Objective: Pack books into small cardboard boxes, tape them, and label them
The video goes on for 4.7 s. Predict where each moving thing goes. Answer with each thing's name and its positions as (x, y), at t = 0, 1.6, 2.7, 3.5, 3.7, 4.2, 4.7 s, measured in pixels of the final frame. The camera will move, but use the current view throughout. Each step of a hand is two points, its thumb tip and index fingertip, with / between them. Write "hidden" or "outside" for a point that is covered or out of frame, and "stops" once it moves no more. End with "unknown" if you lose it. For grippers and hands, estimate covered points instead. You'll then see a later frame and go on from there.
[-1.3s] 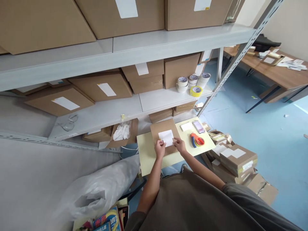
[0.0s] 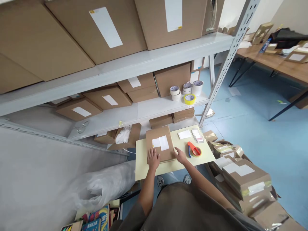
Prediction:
flat taped cardboard box: (160, 144) (169, 144) outside outside outside outside outside
white shipping label: (163, 143) (173, 136) outside (276, 225) outside outside outside
left hand: (158, 152)/(154, 147) (161, 168)/(159, 151) outside outside outside (289, 215)/(279, 197) unknown
right hand: (173, 152)/(174, 148) (171, 169)/(178, 160) outside outside outside outside (229, 168)/(232, 159)

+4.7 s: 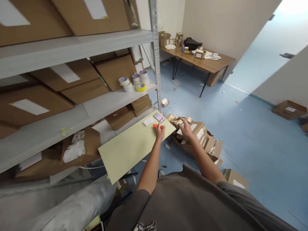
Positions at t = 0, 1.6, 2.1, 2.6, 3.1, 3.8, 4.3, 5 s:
orange and blue tape dispenser: (157, 127) hidden (142, 112) (124, 118) (120, 123) (123, 120) (124, 118) (131, 115)

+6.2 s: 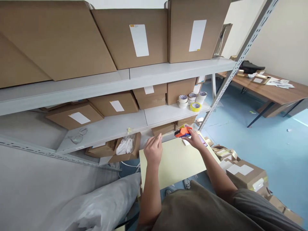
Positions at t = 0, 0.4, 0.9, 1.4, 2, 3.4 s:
orange and blue tape dispenser: (183, 132) (191, 122) (188, 110) (184, 108) (186, 107) hidden
left hand: (160, 138)/(161, 132) (167, 132)/(169, 128) (164, 123)/(155, 119) (183, 120)/(170, 116) (173, 123)/(164, 119) outside
right hand: (182, 138)/(184, 130) (184, 131)/(184, 124) (179, 117)/(178, 112) (175, 113)/(173, 111) (175, 111)/(173, 108) outside

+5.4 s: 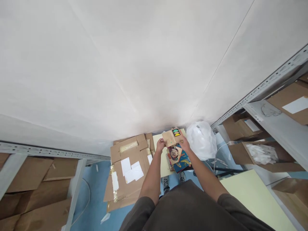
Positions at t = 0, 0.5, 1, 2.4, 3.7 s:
small tan book with colorful chevrons: (172, 137) (181, 132) (224, 159) outside outside
left hand: (168, 140)/(165, 140) (178, 141)/(175, 136) unknown

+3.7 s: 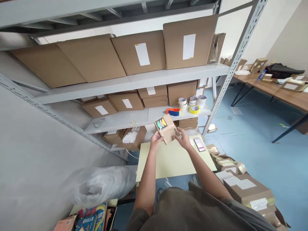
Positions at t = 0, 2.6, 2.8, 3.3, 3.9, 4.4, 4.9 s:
orange and blue tape dispenser: (173, 112) (173, 112) (173, 112) (173, 112) (171, 112) (178, 120) (204, 148)
small tan book with colorful chevrons: (166, 129) (143, 152) stops
left hand: (165, 136)/(163, 130) (145, 146)/(144, 141) (150, 136)/(149, 132) (165, 124)/(162, 120) (149, 131)/(147, 128) (152, 133)/(152, 129) (172, 136)/(171, 132)
right hand: (173, 137)/(174, 129) (157, 142)/(158, 139) (167, 135)/(168, 130) (177, 117)/(176, 112) (173, 115)/(172, 113) (179, 125)/(179, 124) (206, 154)/(205, 153)

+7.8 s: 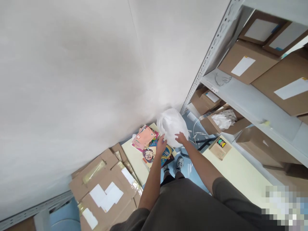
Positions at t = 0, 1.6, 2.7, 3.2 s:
white foam wrapping sheet: (171, 132) (243, 172) (262, 189) (237, 182)
left hand: (167, 139)/(165, 134) (231, 169)/(225, 165) (240, 155)/(239, 152) (220, 153)/(220, 150)
right hand: (176, 138)/(175, 135) (262, 186)/(258, 185) outside (266, 221)/(262, 214)

